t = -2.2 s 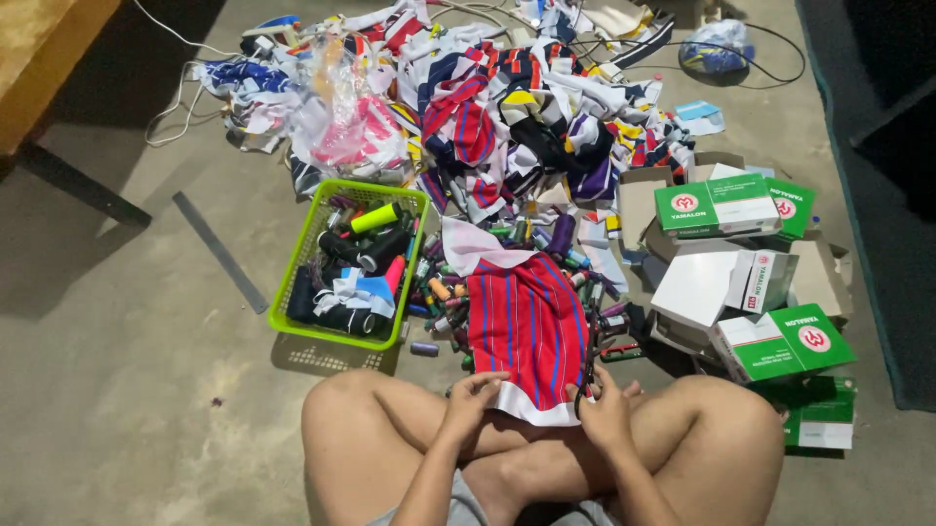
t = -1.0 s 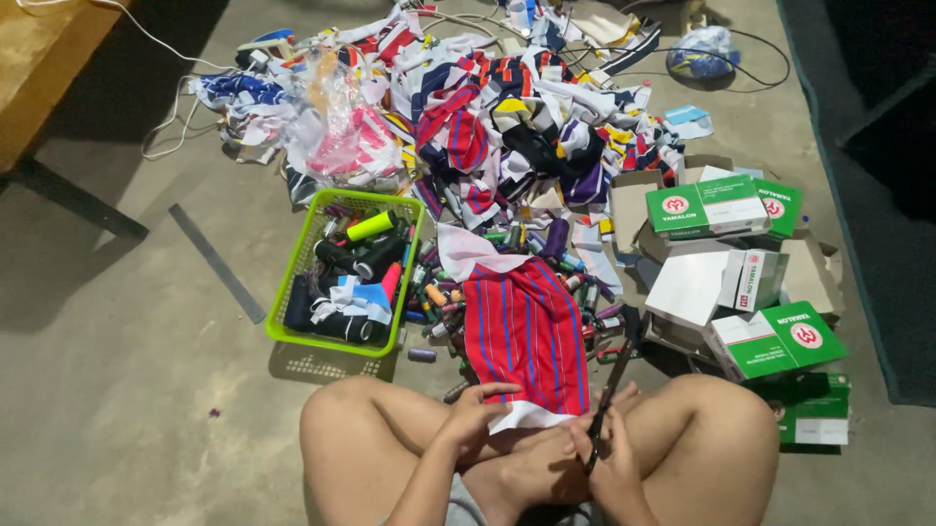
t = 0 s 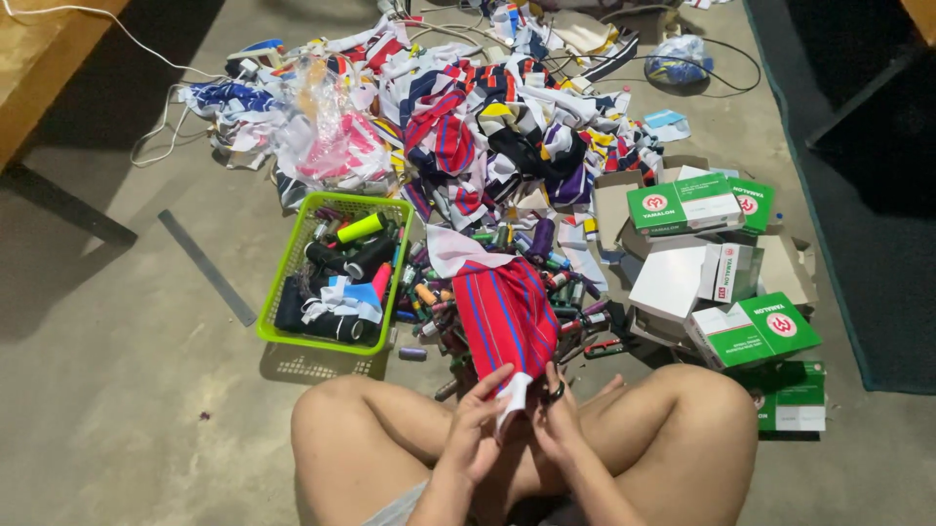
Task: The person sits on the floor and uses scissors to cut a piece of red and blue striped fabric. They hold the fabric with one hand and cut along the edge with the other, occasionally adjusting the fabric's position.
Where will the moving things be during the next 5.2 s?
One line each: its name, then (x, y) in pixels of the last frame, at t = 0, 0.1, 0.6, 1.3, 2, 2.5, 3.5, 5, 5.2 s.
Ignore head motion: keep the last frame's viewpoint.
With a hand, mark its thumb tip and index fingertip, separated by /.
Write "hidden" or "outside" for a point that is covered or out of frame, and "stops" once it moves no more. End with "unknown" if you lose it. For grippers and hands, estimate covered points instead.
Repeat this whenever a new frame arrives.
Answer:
red and blue striped fabric: (505, 311) (503, 319) (505, 339) (532, 254) (525, 307) (522, 318) (521, 292) stops
black scissors: (553, 386) (560, 383) (566, 391) (657, 282) (624, 384) (545, 452) (536, 460) stops
left hand: (509, 401)/(508, 367) (509, 417)/(506, 380) (487, 443)/(498, 408) (487, 353)/(487, 303) (527, 396)/(528, 373) (484, 427)/(510, 430) (516, 369)/(514, 328) (519, 393)/(515, 336) (520, 395)/(516, 337)
right hand: (549, 367)/(547, 379) (546, 362)/(555, 363) (546, 402)/(564, 377) (605, 318)/(640, 277) (596, 403)/(609, 379) (527, 485)/(530, 461) (529, 509)/(520, 461) (518, 509)/(519, 466) (517, 508)/(520, 468)

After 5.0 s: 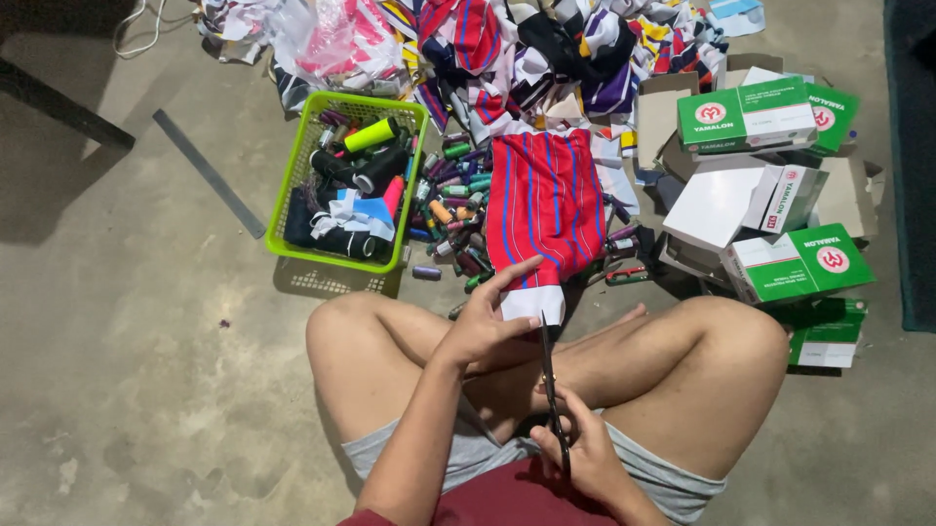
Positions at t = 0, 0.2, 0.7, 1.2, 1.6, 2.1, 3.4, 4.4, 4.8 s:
left hand: (541, 322)/(540, 261) (542, 324)/(542, 262) (543, 327)/(545, 264) (539, 327)/(540, 262) (530, 329)/(537, 257) (535, 332)/(536, 256) (540, 337)/(538, 260) (540, 312)/(549, 289) (539, 322)/(543, 291)
right hand: (532, 431)/(535, 391) (531, 430)/(535, 392) (528, 430)/(534, 398) (528, 433)/(533, 399) (536, 432)/(533, 410) (532, 430)/(534, 399) (528, 422)/(534, 393) (532, 434)/(536, 404) (534, 438)/(537, 408)

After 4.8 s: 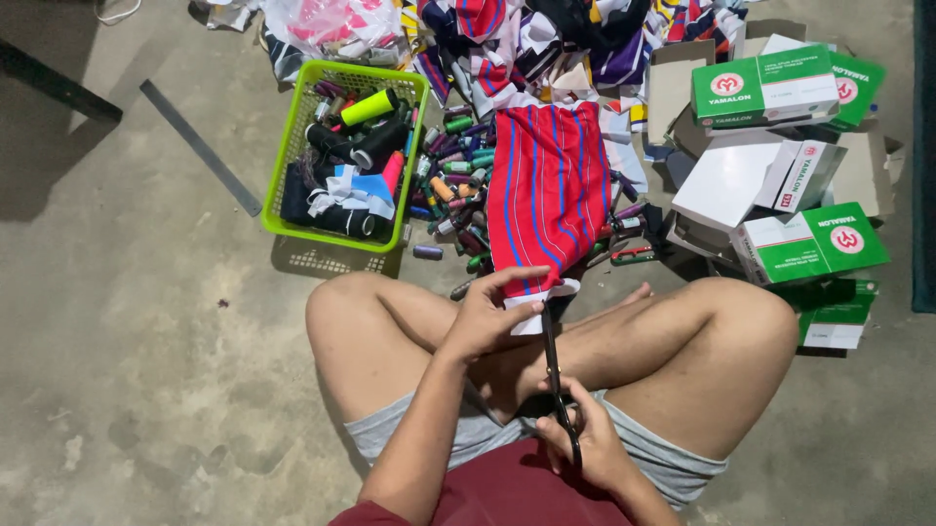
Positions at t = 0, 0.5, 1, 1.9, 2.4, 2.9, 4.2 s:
left hand: (544, 303)/(548, 271) (538, 312)/(540, 265) (545, 327)/(546, 266) (552, 337)/(553, 267) (550, 339)/(554, 270) (549, 340)/(554, 271) (531, 300)/(543, 268)

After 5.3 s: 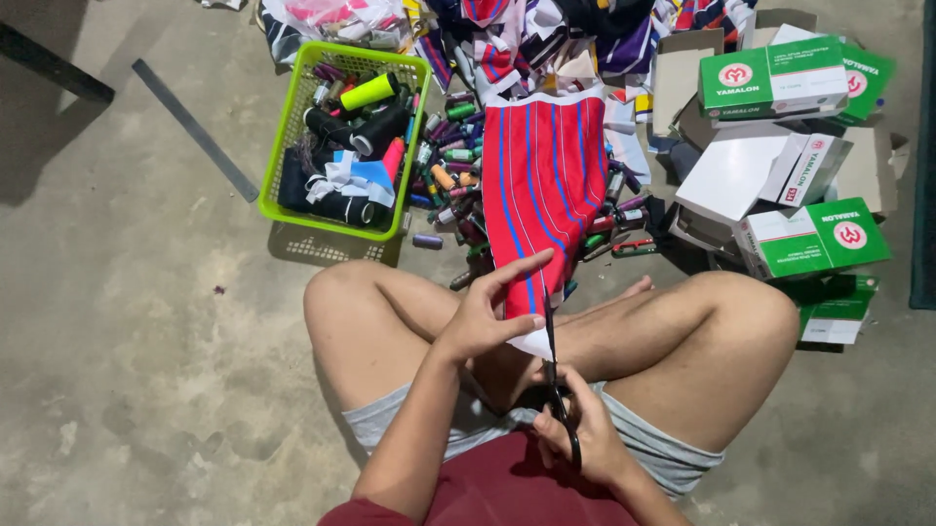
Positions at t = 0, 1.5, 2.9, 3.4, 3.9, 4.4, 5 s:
left hand: (546, 321)/(548, 255) (550, 338)/(553, 260) (528, 289)/(521, 237) (519, 290)/(524, 251) (526, 298)/(529, 241) (466, 311)/(487, 288) (510, 285)/(524, 269)
right hand: (531, 415)/(533, 382) (529, 413)/(536, 384) (550, 425)/(535, 392) (549, 417)/(533, 391) (560, 428)/(529, 394) (547, 398)/(543, 376) (550, 399)/(544, 373)

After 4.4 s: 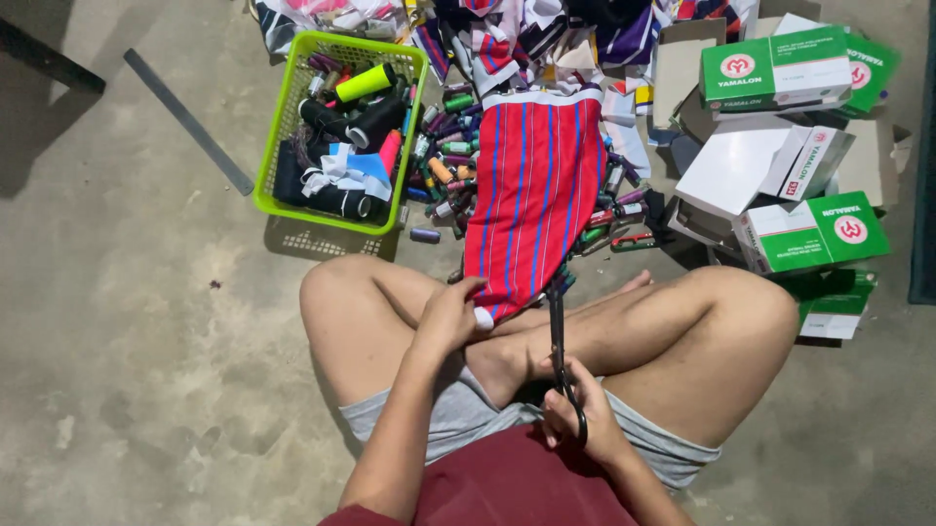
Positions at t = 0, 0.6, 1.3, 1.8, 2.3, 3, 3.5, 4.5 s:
left hand: (465, 306)/(486, 282) (509, 279)/(523, 264) (535, 301)/(540, 259) (542, 322)/(540, 252) (545, 329)/(539, 245) (551, 339)/(538, 242) stops
right hand: (546, 393)/(542, 370) (549, 394)/(543, 368) (546, 412)/(540, 385) (537, 408)/(535, 379) stops

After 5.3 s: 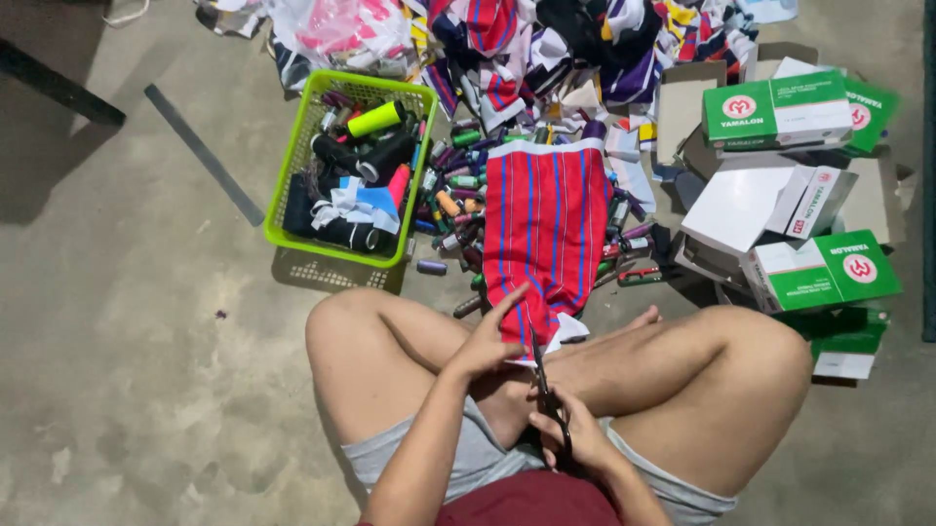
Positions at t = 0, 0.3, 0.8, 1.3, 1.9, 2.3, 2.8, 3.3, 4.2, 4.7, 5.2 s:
red and blue striped fabric: (544, 243) (542, 235) (545, 237) (543, 246) (591, 180) (535, 236) (531, 246) (527, 250) (534, 260) (540, 274) (543, 282)
black scissors: (546, 397) (559, 393) (578, 320) (575, 315) (705, 171) (567, 327) (568, 341) (598, 385) (579, 408) stops
left hand: (520, 349)/(523, 282) (525, 334)/(529, 282) (518, 317)/(527, 296) (521, 316)/(527, 308) (568, 190)/(579, 158) (526, 331)/(534, 321) (517, 325)/(526, 300) (558, 311)/(558, 254) (568, 342)/(563, 257) (577, 364)/(570, 268) (578, 372)/(572, 273)
right hand: (531, 413)/(529, 396) (544, 432)/(548, 403) (541, 332)/(565, 310) (553, 352)/(572, 311) (651, 229)/(713, 159) (586, 373)/(583, 321) (583, 389)/(589, 331) (581, 434)/(589, 371) (570, 466)/(571, 396) (563, 465)/(571, 389) (559, 467)/(574, 393)

